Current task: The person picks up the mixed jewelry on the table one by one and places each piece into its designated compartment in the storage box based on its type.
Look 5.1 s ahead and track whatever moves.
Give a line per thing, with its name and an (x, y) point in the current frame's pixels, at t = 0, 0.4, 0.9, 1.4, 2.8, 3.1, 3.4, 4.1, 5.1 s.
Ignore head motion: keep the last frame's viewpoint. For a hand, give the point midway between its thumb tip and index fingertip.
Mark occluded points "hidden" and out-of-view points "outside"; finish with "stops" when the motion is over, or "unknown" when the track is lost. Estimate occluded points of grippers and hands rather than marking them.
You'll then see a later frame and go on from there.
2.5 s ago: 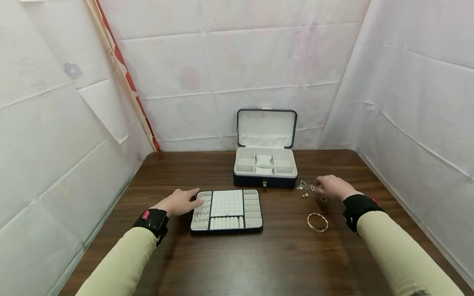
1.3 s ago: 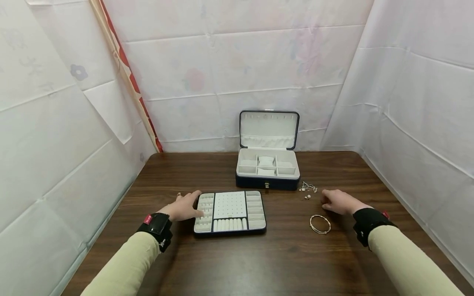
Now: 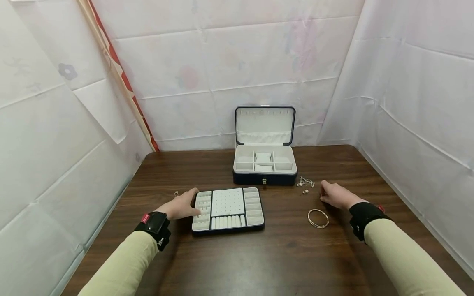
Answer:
small gold ring: hidden hidden hidden hidden hidden hidden (312, 186) (299, 184) (287, 181)
right hand: (316, 197) (317, 198) (319, 199) (319, 199) (320, 195) (315, 191) (309, 189) (299, 188) (283, 185)

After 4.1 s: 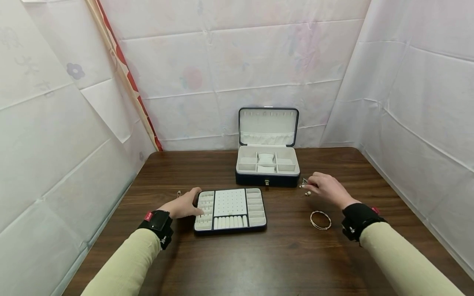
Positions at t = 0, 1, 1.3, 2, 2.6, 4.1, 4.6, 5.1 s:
small gold ring: (301, 186) (290, 183) (283, 184) (272, 190) (264, 196) (244, 213) (240, 219) (241, 222)
right hand: (301, 189) (285, 187) (279, 188) (267, 195) (259, 199) (239, 218) (235, 222) (235, 225)

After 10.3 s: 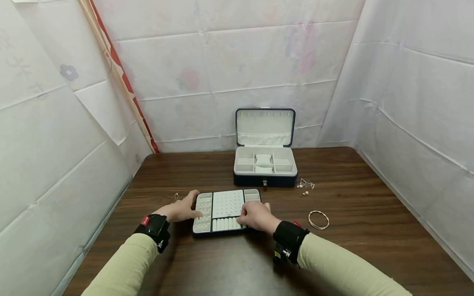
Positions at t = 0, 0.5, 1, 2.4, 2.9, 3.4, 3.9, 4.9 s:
right hand: (236, 222) (235, 221) (239, 212) (272, 190) (284, 190) (292, 192) (295, 193) (298, 196)

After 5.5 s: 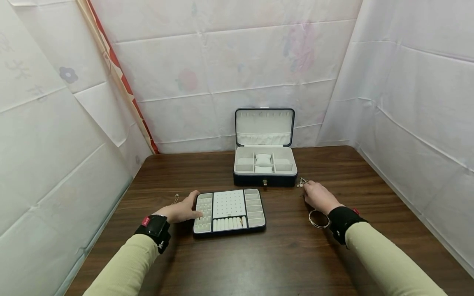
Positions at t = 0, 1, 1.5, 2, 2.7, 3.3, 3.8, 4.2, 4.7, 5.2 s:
small pearl stud earring: hidden hidden hidden hidden (294, 194) (289, 193) (283, 193) (278, 193) (275, 196) (273, 199)
right hand: (301, 195) (303, 197) (303, 197) (299, 195) (294, 193) (287, 191) (279, 190) (276, 190) (272, 192) (269, 195)

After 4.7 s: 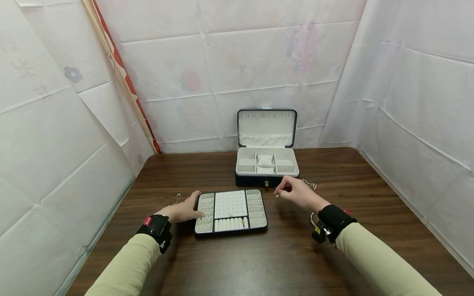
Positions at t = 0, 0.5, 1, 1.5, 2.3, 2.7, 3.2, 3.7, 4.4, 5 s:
small pearl stud earring: (277, 197) (275, 200) (272, 202) (269, 205) (263, 207) (259, 211) (255, 213) (252, 214) (249, 213) hidden
right hand: (274, 193) (270, 196) (267, 199) (263, 201) (257, 205) (253, 207) (250, 209) (247, 211) (244, 212) (241, 213)

